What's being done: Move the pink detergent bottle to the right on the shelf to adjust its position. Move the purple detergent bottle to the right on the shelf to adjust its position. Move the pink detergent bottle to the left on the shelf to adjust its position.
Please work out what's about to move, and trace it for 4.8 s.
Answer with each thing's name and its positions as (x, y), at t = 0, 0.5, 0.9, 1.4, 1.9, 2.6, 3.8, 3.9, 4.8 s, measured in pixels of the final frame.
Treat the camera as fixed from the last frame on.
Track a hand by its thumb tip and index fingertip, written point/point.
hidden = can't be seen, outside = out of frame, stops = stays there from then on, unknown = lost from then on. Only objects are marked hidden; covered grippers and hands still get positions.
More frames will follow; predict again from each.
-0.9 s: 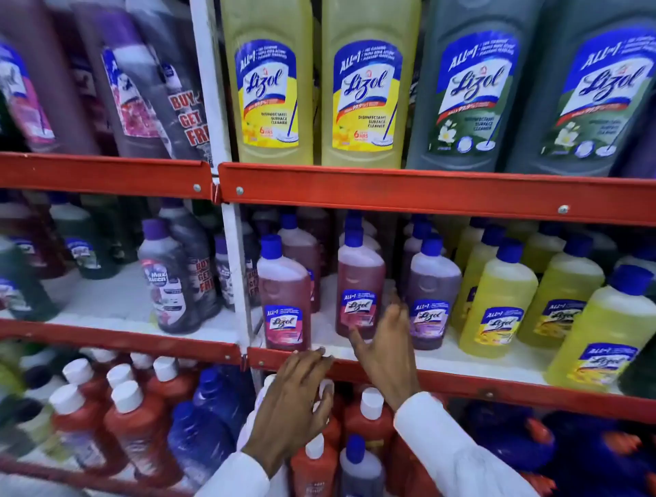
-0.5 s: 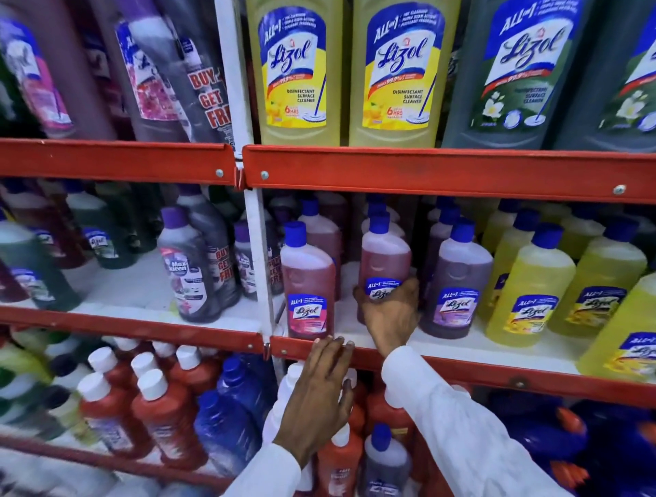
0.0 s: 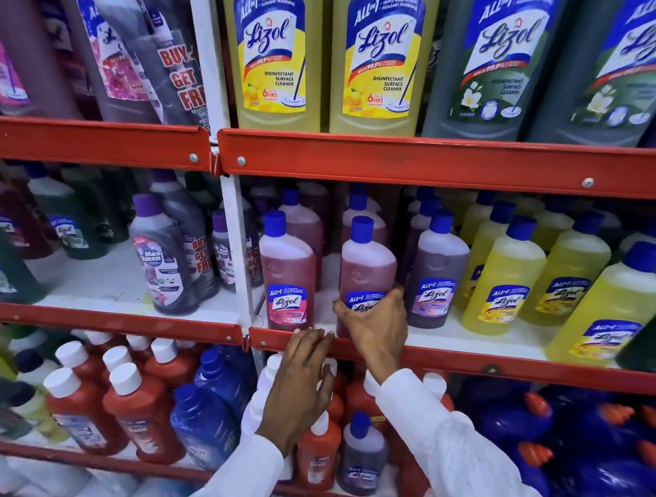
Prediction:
purple Lizol bottle with blue cap: (437, 274) (437, 274) (437, 271) (441, 290) stops
yellow Lizol bottle with blue cap: (506, 280) (506, 280) (506, 280) (506, 280) (510, 277) (523, 298) stops
left hand: (326, 367)/(331, 337) (332, 362)/(334, 337) (329, 365)/(335, 339) (331, 363)/(334, 339) (332, 362)/(335, 339) (335, 364)/(335, 339) (355, 327)/(342, 308) (352, 326)/(340, 308) (410, 343)/(404, 316)
right hand: (333, 301)/(384, 289) (416, 291)/(455, 285) (400, 292)/(455, 284) (403, 318)/(461, 304) (474, 297)/(531, 292) (480, 317)/(544, 314) (373, 342)/(377, 306) (373, 341)/(376, 307) (442, 357)/(461, 318)

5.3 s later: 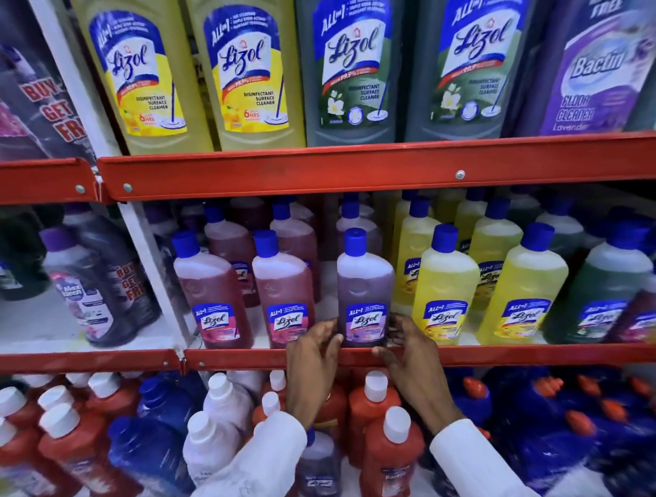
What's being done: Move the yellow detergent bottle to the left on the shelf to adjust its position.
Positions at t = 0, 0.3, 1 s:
left hand: (338, 335)/(342, 319) (371, 351)/(379, 340) (421, 338)/(423, 318)
right hand: (374, 351)/(382, 316) (441, 346)/(443, 332) (456, 344)/(454, 317)

